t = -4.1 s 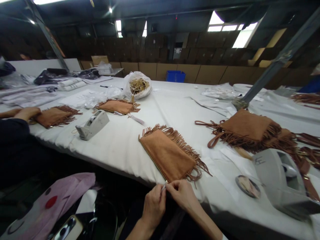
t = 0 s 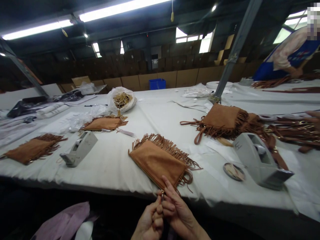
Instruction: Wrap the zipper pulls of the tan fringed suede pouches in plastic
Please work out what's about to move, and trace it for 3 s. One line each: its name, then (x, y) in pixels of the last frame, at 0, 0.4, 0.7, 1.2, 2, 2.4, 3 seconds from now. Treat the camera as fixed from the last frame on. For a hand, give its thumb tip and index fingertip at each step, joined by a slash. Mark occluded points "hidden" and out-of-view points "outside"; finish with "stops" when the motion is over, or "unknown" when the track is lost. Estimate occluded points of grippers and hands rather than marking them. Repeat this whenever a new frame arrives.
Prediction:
tan fringed suede pouch: (160, 162) (160, 163) (159, 166) (160, 167) (162, 166) (164, 164) (113, 109)
left hand: (159, 196)/(161, 199) (158, 193)/(161, 196) (159, 204)/(162, 202) (159, 222)/(159, 216) (147, 173)/(147, 178) (157, 161)/(152, 160) (119, 117)/(111, 116)
right hand: (165, 189)/(164, 177) (168, 183)/(164, 177) (193, 188)/(189, 182) (226, 176)/(224, 170) (226, 178)/(222, 174) (223, 174)/(222, 172) (227, 176)/(223, 174)

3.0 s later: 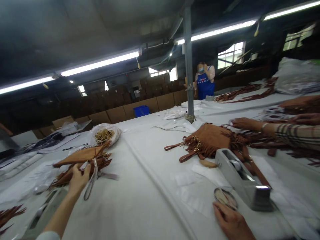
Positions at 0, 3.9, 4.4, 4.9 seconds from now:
tan fringed suede pouch: (82, 156) (81, 169) stops
tan fringed suede pouch: (213, 137) (144, 188) (145, 190) (146, 192)
left hand: (91, 162)/(82, 163) outside/(138, 235) unknown
right hand: (215, 206)/(211, 204) (203, 205)/(200, 198) (206, 206)/(206, 207) (212, 226)/(210, 222)

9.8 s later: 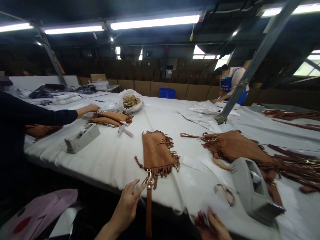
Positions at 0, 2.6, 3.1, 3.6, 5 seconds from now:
tan fringed suede pouch: (157, 151) hidden (155, 161) stops
long clear plastic sleeve: (213, 205) hidden (128, 227) (133, 215) (133, 219)

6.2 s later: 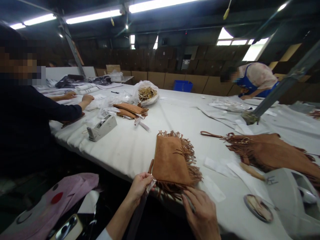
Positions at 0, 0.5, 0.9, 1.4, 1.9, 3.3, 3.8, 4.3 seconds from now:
long clear plastic sleeve: (140, 210) (139, 210) (141, 215) (140, 214) (141, 212) hidden hidden (122, 223)
small clear plastic wrap: (189, 202) (151, 188) (150, 184) (149, 188) (151, 187) hidden (154, 192) (153, 190)
left hand: (155, 174)/(153, 179) (155, 175)/(154, 178) (151, 183)/(154, 191) (151, 183)/(152, 190) (153, 183)/(151, 188) unknown
right hand: (182, 196)/(180, 191) (154, 183)/(153, 190) (153, 183)/(153, 190) (151, 180)/(154, 189) (151, 180)/(155, 188) unknown

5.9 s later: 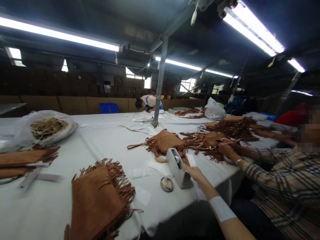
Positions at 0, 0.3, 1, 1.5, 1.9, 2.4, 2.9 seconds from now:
tan fringed suede pouch: (96, 203) (97, 201) (93, 201) (91, 198) (93, 195) (95, 196) (96, 196)
left hand: (95, 192)/(96, 196) (100, 186)/(104, 187) outside outside outside outside outside
right hand: (184, 164)/(184, 171) (187, 165)/(187, 168) (191, 192)/(192, 195) outside outside outside outside/(89, 235)

